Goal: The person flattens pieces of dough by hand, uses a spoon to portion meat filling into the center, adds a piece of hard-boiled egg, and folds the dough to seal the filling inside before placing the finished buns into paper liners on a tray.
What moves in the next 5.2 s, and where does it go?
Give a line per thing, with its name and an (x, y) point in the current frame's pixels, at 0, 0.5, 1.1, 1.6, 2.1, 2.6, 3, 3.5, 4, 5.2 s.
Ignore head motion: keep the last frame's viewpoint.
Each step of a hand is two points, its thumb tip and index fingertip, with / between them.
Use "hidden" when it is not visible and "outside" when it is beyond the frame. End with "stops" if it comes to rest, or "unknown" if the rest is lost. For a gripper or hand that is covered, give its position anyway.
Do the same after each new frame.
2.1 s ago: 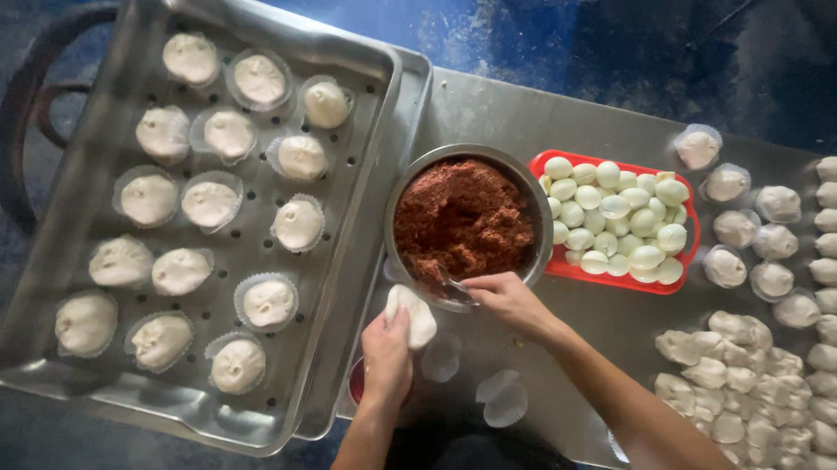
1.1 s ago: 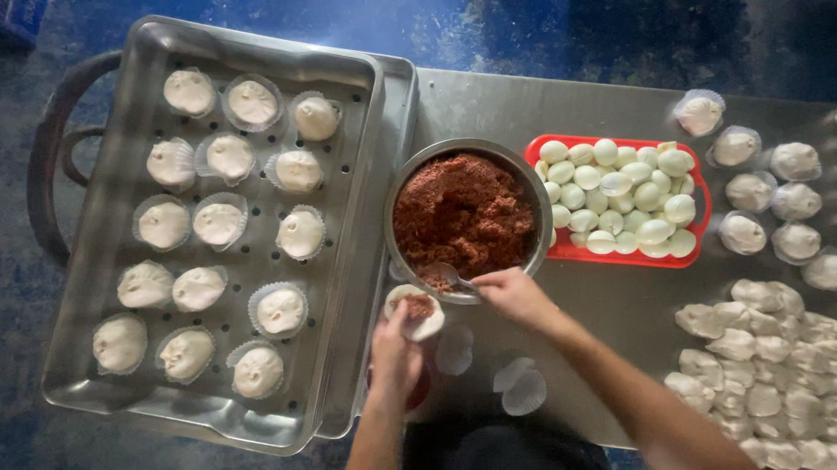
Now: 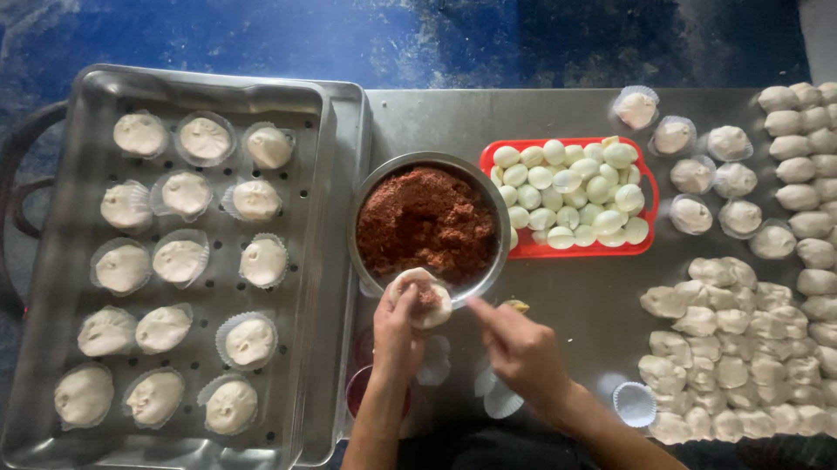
metal spoon: (458, 295) (465, 273) (483, 251) stops
dough bun: (420, 298) (423, 301) (448, 325) (477, 335) (493, 341) (476, 331) (458, 297) (476, 312) (482, 317) (487, 323)
boiled egg wedge: (515, 305) (515, 305) (515, 305) (522, 314) (495, 334) (466, 333) (456, 307) (468, 317) (474, 320) hidden
left hand: (411, 287)/(420, 274) (412, 289)/(423, 277) (436, 308)/(450, 298) (465, 320)/(480, 313) (497, 338)/(503, 318) (468, 332)/(475, 302) (463, 316)/(455, 280) (478, 332)/(482, 293) (485, 326)/(491, 299) (484, 336)/(471, 277)
right hand: (490, 325)/(473, 293) (498, 310)/(484, 282) (533, 289)/(530, 275) (524, 312)/(525, 296) (522, 354)/(514, 334) (542, 298)/(538, 291) (490, 323)/(488, 307) (509, 324)/(511, 303) (511, 329)/(513, 307) (503, 340)/(503, 322)

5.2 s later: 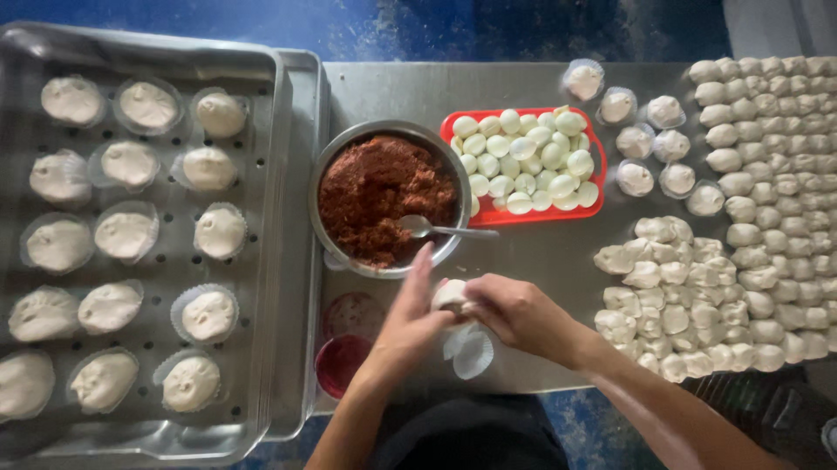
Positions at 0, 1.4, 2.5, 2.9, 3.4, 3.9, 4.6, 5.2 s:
dough bun: (451, 298) (427, 314) (423, 311) (421, 310) (495, 309) (453, 345) (555, 250) (555, 250)
dough bun: (613, 260) (613, 260) (613, 260) (613, 260) (613, 260) (613, 260) (679, 233) (633, 360)
white paper liner: (472, 355) (472, 355) (472, 355) (472, 355) (472, 355) (460, 329) (557, 257) (557, 257)
left hand: (449, 311)/(434, 254) (398, 320)/(443, 292) (392, 292)/(429, 292) (410, 287)/(444, 289) (387, 286)/(391, 259) (418, 318)/(438, 319) (436, 322)/(434, 320) (534, 280)/(572, 273)
right hand: (467, 312)/(467, 295) (446, 334)/(444, 313) (437, 333)/(435, 321) (441, 336)/(436, 321) (494, 336)/(502, 294) (462, 359)/(461, 329) (618, 236)/(633, 227) (577, 338)/(568, 326)

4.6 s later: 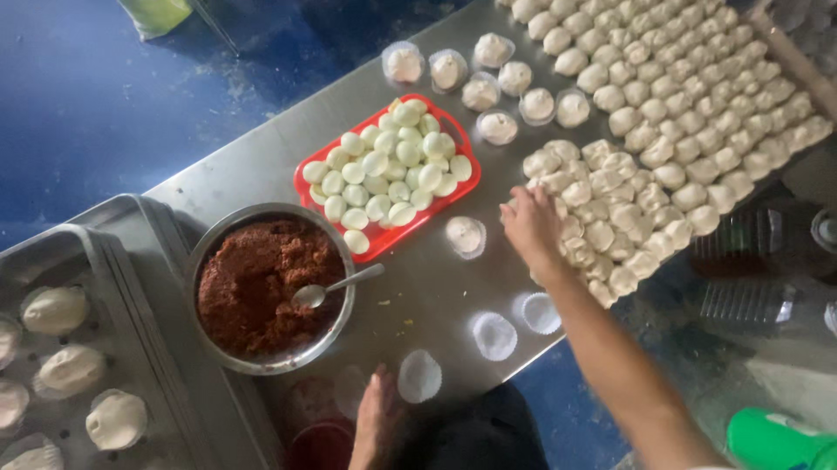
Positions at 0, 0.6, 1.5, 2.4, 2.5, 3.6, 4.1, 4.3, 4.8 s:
metal spoon: (333, 287) (333, 287) (333, 287) (305, 321) (302, 324) (294, 314) (274, 352) (272, 351) (255, 337)
dough bun: (526, 201) (475, 414) outside (214, 427) (196, 417) (148, 379) (148, 399) (153, 401) (150, 411)
left hand: (376, 382)/(384, 371) (395, 335)/(437, 301) (237, 469)/(231, 398) (259, 410)/(263, 394) (252, 401)/(255, 384) (206, 354)/(208, 335) (227, 368)/(220, 351) (227, 366)/(216, 353) (192, 392)/(209, 363)
right hand: (496, 213)/(505, 198) (463, 371)/(457, 357) outside/(350, 468) (284, 337)/(280, 329) (285, 344)/(282, 337) (293, 336)/(274, 316) (286, 366)/(261, 346) (289, 377)/(268, 353) (284, 356)/(270, 336)

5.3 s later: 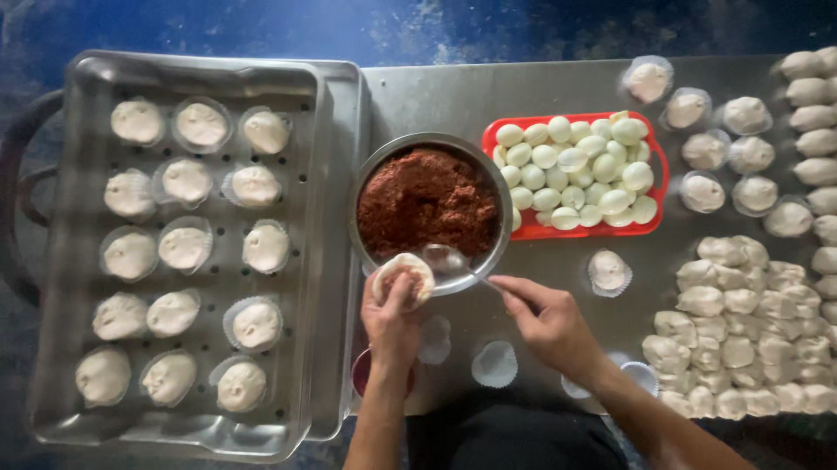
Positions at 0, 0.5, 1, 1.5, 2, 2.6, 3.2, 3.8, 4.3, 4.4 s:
metal spoon: (464, 270) (452, 259) stops
dough bun: (403, 281) (391, 300) (443, 304) (480, 326) (483, 327) (494, 325) (504, 335) (498, 344) (524, 346) (527, 350)
boiled egg piece: (615, 219) (615, 219) (610, 199) (519, 309) (523, 311) (537, 313) (508, 337) (487, 344) (525, 347) (525, 349)
left hand: (402, 277)/(396, 263) (379, 297)/(383, 281) (401, 301)/(426, 283) (463, 315)/(476, 301) (470, 318)/(479, 305) (489, 318)/(492, 302) (510, 338)/(505, 309) (482, 361)/(479, 314) (521, 363)/(513, 323) (522, 364)/(515, 326)
right hand: (507, 300)/(494, 283) (531, 243)/(530, 234) (597, 202)/(625, 188) (514, 318)/(520, 295) (521, 315)/(526, 286) (537, 324)/(532, 303) (533, 359)/(526, 342) (538, 370)/(534, 344) (558, 361)/(556, 348) (564, 368)/(568, 356)

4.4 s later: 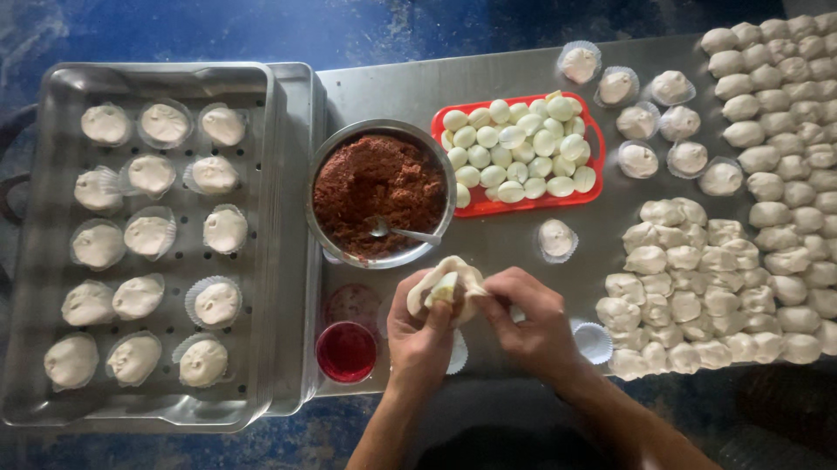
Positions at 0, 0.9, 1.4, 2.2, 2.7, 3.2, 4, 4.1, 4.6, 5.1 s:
dough bun: (446, 289) (458, 308) (465, 313) (454, 297) (456, 290) (453, 279) (441, 309) (445, 309) (442, 317) (436, 298)
boiled egg piece: (443, 287) (457, 302) hidden hidden hidden hidden hidden hidden hidden hidden
left hand: (441, 300)/(440, 272) (460, 311)/(465, 281) (463, 325)/(468, 278) (449, 313)/(416, 250) (444, 301)/(448, 265) (417, 289)/(436, 262) (400, 293)/(449, 281) (406, 293)/(456, 284) (407, 278)/(461, 306) (384, 270)/(436, 264)
right hand: (477, 300)/(481, 290) (478, 316)/(473, 305) (480, 316)/(471, 285) (469, 311)/(464, 293) (457, 309)/(459, 296) (462, 301)/(465, 284) (467, 315)/(464, 293) (470, 316)/(463, 295) (463, 326)/(459, 315) (460, 300)/(457, 292)

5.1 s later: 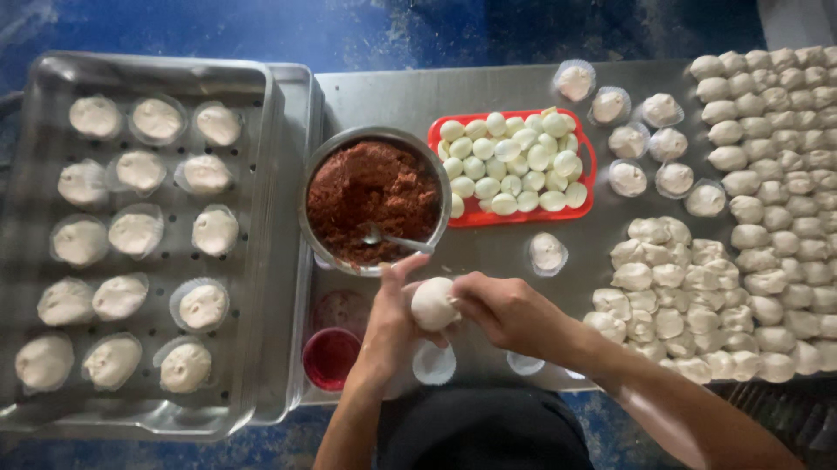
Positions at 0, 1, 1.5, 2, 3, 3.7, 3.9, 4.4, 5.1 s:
dough bun: (434, 303) (408, 343) (408, 356) (416, 355) (438, 342) (483, 323) (435, 340) (429, 372) (554, 246)
white paper liner: (434, 363) (434, 363) (434, 363) (434, 363) (434, 363) (434, 363) (434, 363) (466, 379) hidden
left hand: (383, 273)/(434, 269) (389, 305)/(424, 298) (371, 307)/(426, 293) (383, 300)/(433, 300) (407, 281)/(447, 298) (376, 320)/(387, 312) (364, 334)/(377, 327) (392, 340)/(427, 334) unknown
right hand: (459, 306)/(455, 297) (505, 313)/(494, 287) (445, 363)/(440, 344) (448, 358)/(448, 346) (526, 248)/(529, 224) (481, 342)/(478, 312) (445, 354)/(433, 333) (435, 379)/(423, 358) (534, 265)/(543, 241)

